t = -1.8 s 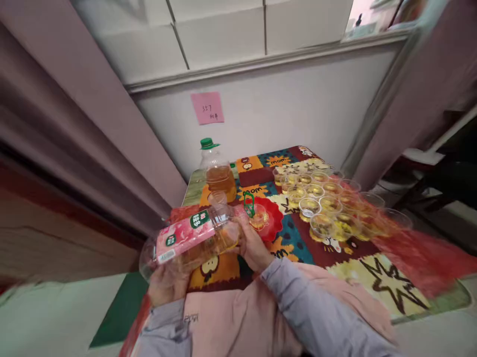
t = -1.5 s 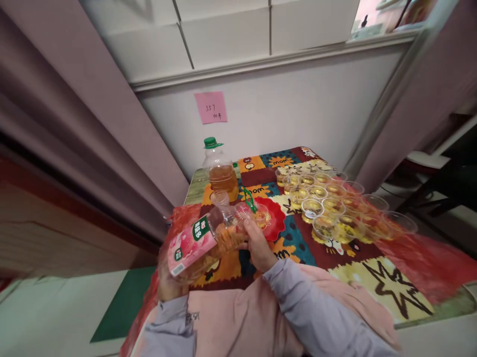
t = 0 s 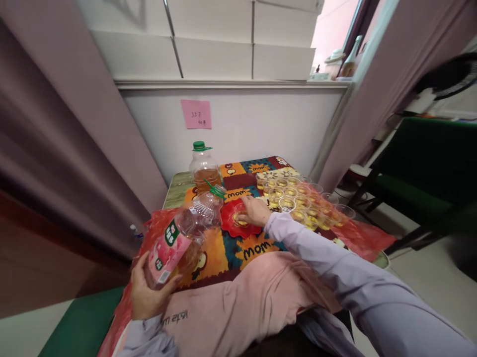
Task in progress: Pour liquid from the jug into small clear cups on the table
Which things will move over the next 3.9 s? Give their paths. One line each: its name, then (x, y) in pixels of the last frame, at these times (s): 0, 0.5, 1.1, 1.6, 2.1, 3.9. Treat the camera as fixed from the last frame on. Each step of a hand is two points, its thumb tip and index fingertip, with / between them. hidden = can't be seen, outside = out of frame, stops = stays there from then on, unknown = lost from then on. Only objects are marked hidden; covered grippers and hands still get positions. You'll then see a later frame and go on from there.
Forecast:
small clear plastic cup: (240, 214) (241, 214) (293, 198) (342, 223) (342, 222) (335, 224)
right hand: (238, 218)/(240, 200) (239, 219)/(240, 201) (288, 201)/(294, 178) (332, 229)/(345, 213) (331, 226)/(348, 215) (225, 193)/(224, 194)

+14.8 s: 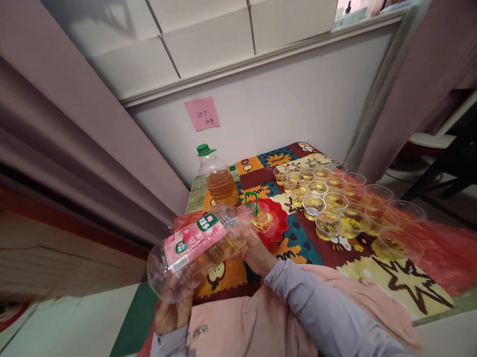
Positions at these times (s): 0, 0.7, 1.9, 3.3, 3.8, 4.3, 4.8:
clear jug with pink label: (200, 250) (205, 249) (193, 251) stops
small clear plastic cup: (262, 217) (262, 217) (256, 219) (466, 232) (424, 236) (427, 245) (427, 245)
right hand: (239, 227)/(232, 219) (231, 235)/(236, 215) (252, 218)/(256, 195) (452, 218)/(472, 192) (415, 227)/(438, 209) (424, 212)/(448, 200) (239, 222)/(239, 219)

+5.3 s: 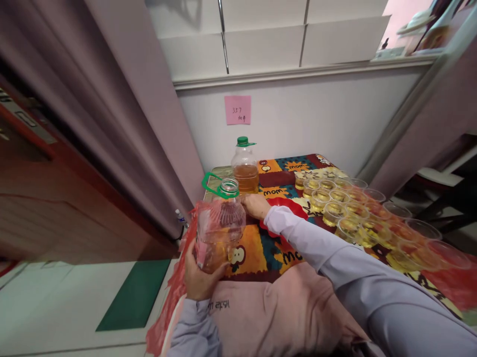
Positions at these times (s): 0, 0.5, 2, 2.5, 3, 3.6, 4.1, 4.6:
clear jug with pink label: (220, 228) (219, 230) (238, 227) (238, 226) (233, 227) (227, 233) (224, 236) (233, 231)
small clear plastic cup: (245, 202) (253, 184) (282, 211) stops
left hand: (225, 259)/(195, 240) (225, 260)/(195, 239) (226, 263)/(198, 236) (210, 247)/(203, 239) unknown
right hand: (242, 204)/(241, 206) (254, 190)/(255, 192) (253, 246)/(253, 210) (258, 229)/(261, 201) (262, 221)/(262, 202) (270, 218)/(262, 202) (270, 217)/(262, 204) (271, 216)/(262, 206)

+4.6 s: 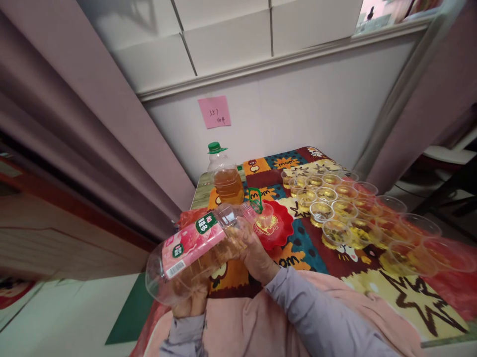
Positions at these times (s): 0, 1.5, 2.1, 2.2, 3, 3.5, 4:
clear jug with pink label: (199, 254) (203, 248) (203, 248) (204, 248) (205, 246) stops
right hand: (240, 233)/(237, 219) (243, 227)/(234, 217) stops

